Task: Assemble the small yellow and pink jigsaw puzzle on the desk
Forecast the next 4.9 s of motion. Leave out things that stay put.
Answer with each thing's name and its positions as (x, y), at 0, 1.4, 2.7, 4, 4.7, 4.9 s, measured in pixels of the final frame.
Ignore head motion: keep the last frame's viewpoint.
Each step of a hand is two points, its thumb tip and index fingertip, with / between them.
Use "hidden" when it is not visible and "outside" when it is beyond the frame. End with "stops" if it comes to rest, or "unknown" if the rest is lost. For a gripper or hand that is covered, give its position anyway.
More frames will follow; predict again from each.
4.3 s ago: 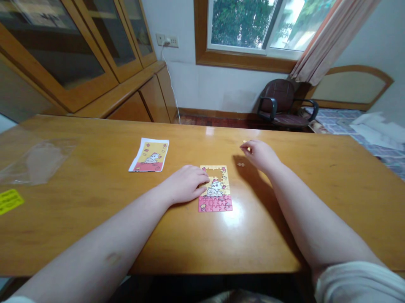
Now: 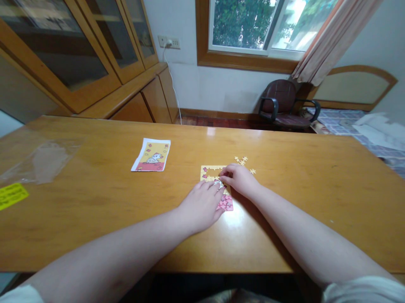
yellow jigsaw piece with red mark: (220, 177) (215, 173) (210, 172) (208, 170) (206, 174) (207, 174)
left hand: (225, 209)/(224, 189) (214, 178)/(215, 178) (206, 175)/(204, 172) (202, 171)/(203, 171) (206, 178)/(205, 177) (205, 176)/(205, 177)
right hand: (222, 178)/(220, 178) (217, 176)/(215, 170) (212, 174)/(213, 172) (212, 171)/(209, 171) (211, 174)/(208, 175) (211, 175)/(207, 177)

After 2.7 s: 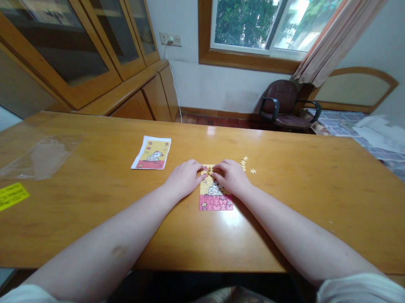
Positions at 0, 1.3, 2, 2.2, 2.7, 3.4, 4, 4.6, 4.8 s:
yellow jigsaw piece: (245, 158) (245, 158) (245, 158) (245, 158) (245, 157) (244, 157) (210, 166) stops
right hand: (212, 174)/(214, 171) (213, 170)/(210, 171) (211, 173)/(208, 174) (212, 175)/(207, 176) (248, 155)/(253, 160) (245, 156)/(247, 156) (211, 167)/(210, 166) (209, 169)/(208, 169) (209, 169)/(208, 169)

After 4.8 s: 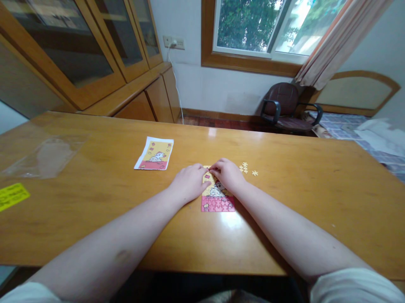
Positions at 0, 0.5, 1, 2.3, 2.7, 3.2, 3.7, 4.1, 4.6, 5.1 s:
yellow jigsaw piece: (241, 168) (241, 168) (241, 167) (216, 171) (215, 172) (216, 172) (216, 171) (216, 171) hidden hidden
yellow jigsaw piece: (246, 171) (246, 171) (246, 171) (246, 171) (246, 171) (246, 171) (246, 171) (246, 171) (246, 169) (225, 170)
left hand: (210, 182)/(208, 173) (210, 178)/(210, 171) (209, 175)/(210, 170) (212, 182)/(212, 174) (213, 181)/(214, 172) (213, 181)/(214, 173) (215, 183)/(214, 173) (215, 181)/(214, 172) (217, 185)/(217, 171) (217, 186)/(217, 171)
right hand: (211, 170)/(209, 170) (229, 162)/(225, 162) (242, 169)/(240, 167) (216, 173)/(217, 171) (217, 173)/(218, 171) (219, 172)/(218, 173) (224, 165)/(222, 166) (262, 169)/(258, 167) (248, 170)/(247, 170) (229, 171)/(227, 169)

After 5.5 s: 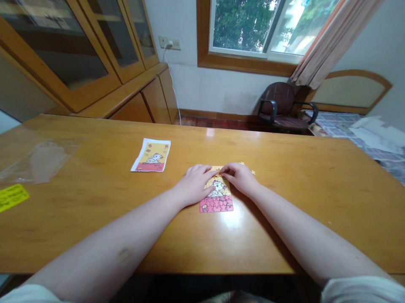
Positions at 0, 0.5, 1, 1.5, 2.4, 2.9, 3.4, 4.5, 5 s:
yellow jigsaw piece: hidden hidden hidden (242, 162) (222, 168) (218, 170) stops
yellow jigsaw piece: (253, 173) (253, 173) (253, 173) (253, 173) (253, 173) (253, 173) (253, 173) (249, 172) (238, 174)
left hand: (215, 187)/(218, 173) (215, 187)/(219, 177) (215, 187)/(218, 176) (215, 183)/(216, 171) (216, 187)/(217, 175) (215, 188)/(218, 176) (215, 189)/(218, 176) (211, 178)/(210, 168) (209, 176)/(208, 167)
right hand: (223, 175)/(221, 174) (225, 173)/(222, 173) (225, 179)/(220, 178) (244, 163)/(242, 163) (223, 170)/(220, 168) (220, 171)/(217, 170) (220, 171)/(218, 171) (249, 174)/(250, 175) (242, 178)/(240, 175)

